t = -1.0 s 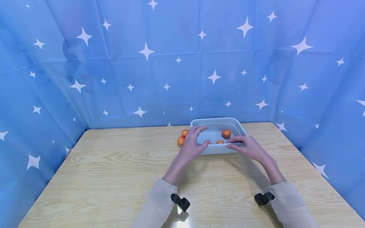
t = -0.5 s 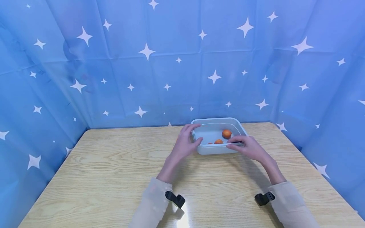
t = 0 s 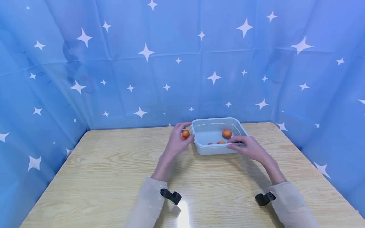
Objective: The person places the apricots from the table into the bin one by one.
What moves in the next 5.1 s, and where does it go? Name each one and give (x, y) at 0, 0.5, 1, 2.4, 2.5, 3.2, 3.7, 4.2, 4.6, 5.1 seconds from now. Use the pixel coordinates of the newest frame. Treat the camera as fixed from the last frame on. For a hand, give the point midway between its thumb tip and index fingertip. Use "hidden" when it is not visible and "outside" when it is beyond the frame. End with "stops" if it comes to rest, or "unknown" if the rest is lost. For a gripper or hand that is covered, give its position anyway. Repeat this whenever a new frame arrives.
red-orange apricot: (182, 139) (182, 139) (182, 139) (181, 142) (182, 141) (181, 137) (184, 133) (187, 130) (192, 129) (199, 128)
left hand: (197, 130) (191, 130) (187, 134) (188, 141) (188, 141) (187, 136) (190, 132) (194, 129) (198, 129) (205, 128)

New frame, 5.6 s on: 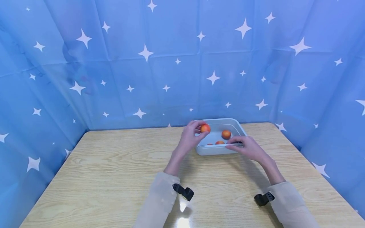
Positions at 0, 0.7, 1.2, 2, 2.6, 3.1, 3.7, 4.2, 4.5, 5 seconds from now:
left hand: (212, 129) (215, 129) (209, 127) (195, 127) (191, 128) (190, 131) (191, 133) (190, 134) stops

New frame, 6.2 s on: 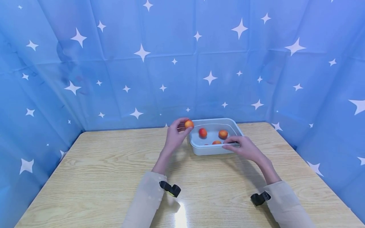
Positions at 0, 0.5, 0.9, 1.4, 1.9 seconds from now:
orange apricot: (189, 125) (198, 127) (204, 130) (210, 137) (216, 133)
left hand: (195, 124) (205, 126) (211, 129) (215, 131) (214, 130)

